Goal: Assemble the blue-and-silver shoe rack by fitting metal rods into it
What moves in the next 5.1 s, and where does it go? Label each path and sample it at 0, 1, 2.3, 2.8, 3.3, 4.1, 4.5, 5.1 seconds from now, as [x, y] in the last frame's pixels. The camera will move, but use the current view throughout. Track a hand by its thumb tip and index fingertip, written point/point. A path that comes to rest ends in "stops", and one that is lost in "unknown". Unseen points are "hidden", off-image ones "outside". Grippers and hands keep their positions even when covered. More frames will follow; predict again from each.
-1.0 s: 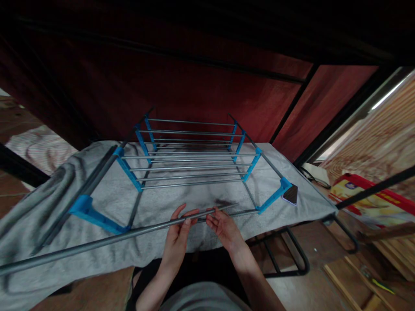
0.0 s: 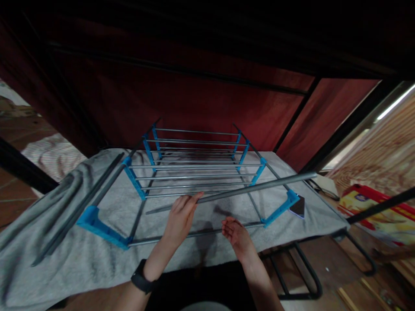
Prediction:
silver metal rod: [217, 197] [196, 215] [210, 219] [209, 220] [206, 221] [206, 215] [198, 212] [197, 209]
left hand: [195, 205]/[203, 193] [190, 221]/[201, 212] [170, 229]/[176, 224] [180, 233]/[178, 226] [173, 232]/[176, 232] [170, 222]/[173, 223] [165, 218]/[165, 216] [159, 215]/[157, 215]
right hand: [228, 223]/[229, 220] [240, 209]/[241, 211] [249, 211]/[252, 212] [248, 212]/[251, 212] unknown

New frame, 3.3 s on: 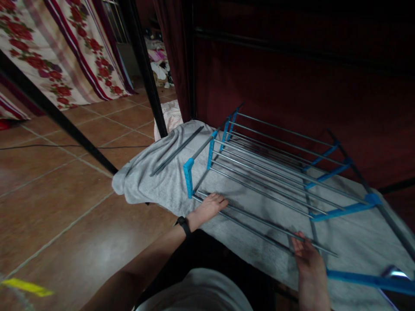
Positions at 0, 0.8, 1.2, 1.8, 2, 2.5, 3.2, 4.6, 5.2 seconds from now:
silver metal rod: [254, 216] [254, 211] [247, 203] [247, 200] [249, 201] [247, 200] [246, 200] [252, 204] [252, 203]
left hand: [223, 206]/[225, 207] [223, 196]/[224, 199] [220, 191]/[219, 189] [216, 185]/[215, 185] [216, 187]/[216, 185] unknown

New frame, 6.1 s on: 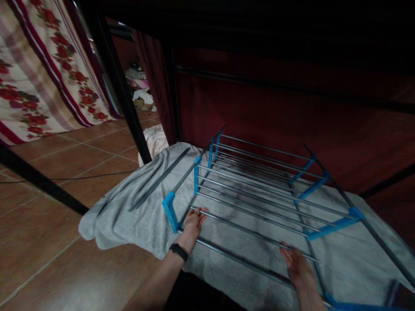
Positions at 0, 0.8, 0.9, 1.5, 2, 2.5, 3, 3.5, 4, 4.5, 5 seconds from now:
left hand: [200, 209]/[199, 209] [200, 209]/[200, 208] [200, 209]/[200, 208] [200, 210]/[201, 207] [200, 208]/[200, 207] [203, 210]/[201, 209] [202, 210]/[201, 208] [205, 211]/[203, 209] [209, 214]/[207, 213] [215, 212]/[210, 211] [219, 214]/[215, 215]
right hand: [292, 250]/[293, 249] [292, 248]/[294, 248] [292, 248]/[294, 248] [299, 245]/[300, 246] [298, 242]/[298, 246] [297, 242]/[298, 246] [296, 244]/[297, 246] [296, 246]/[296, 247] stops

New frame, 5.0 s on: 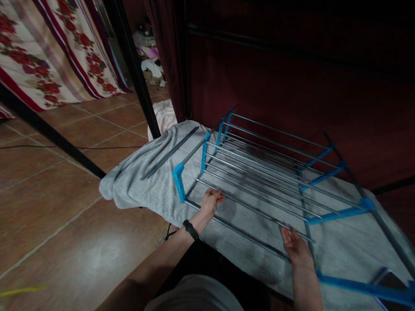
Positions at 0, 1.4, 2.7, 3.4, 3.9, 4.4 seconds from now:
silver metal rod: [246, 206] [247, 209] [247, 220] [245, 233] [247, 245] [244, 245]
left hand: [224, 191]/[219, 191] [214, 191]/[214, 191] [205, 189]/[206, 186] [216, 207]/[217, 206] [214, 218]/[213, 219] [204, 220]/[202, 219]
right hand: [291, 230]/[292, 229] [288, 230]/[290, 230] [295, 255]/[297, 254] [289, 265]/[291, 264] [283, 269]/[282, 264] [268, 282]/[261, 269]

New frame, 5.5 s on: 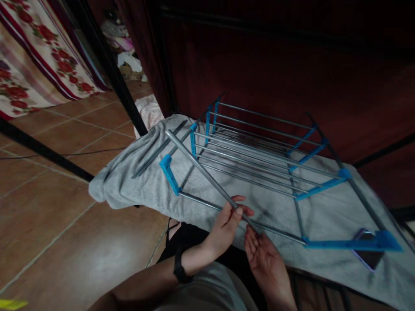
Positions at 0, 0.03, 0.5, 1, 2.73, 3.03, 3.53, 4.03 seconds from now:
silver metal rod: [224, 194] [224, 191] [286, 183] [253, 222] [233, 223] [227, 221] stops
left hand: [242, 208]/[244, 201] [244, 208]/[246, 200] [267, 208]/[277, 194] [248, 227]/[262, 222] [219, 222]/[229, 219] [210, 218]/[216, 215] [211, 218]/[212, 215] [205, 217]/[207, 213]
right hand: [261, 237]/[255, 232] [260, 236]/[253, 231] [275, 239]/[268, 231] [279, 239]/[280, 231] [273, 242]/[271, 241] [276, 239]/[277, 241] [282, 237]/[281, 244] [285, 239]/[286, 246]

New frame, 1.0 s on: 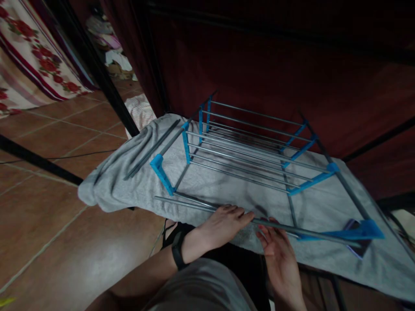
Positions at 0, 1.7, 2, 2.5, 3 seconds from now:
silver metal rod: [246, 219] [228, 221] [223, 218] stops
left hand: [242, 223]/[255, 218] [214, 220]/[224, 217] [206, 216]/[211, 214] [206, 216]/[208, 214] [201, 216]/[202, 211]
right hand: [272, 233]/[273, 225] [268, 237]/[266, 235] [270, 234]/[271, 236] [276, 232]/[275, 238] [278, 233]/[280, 240]

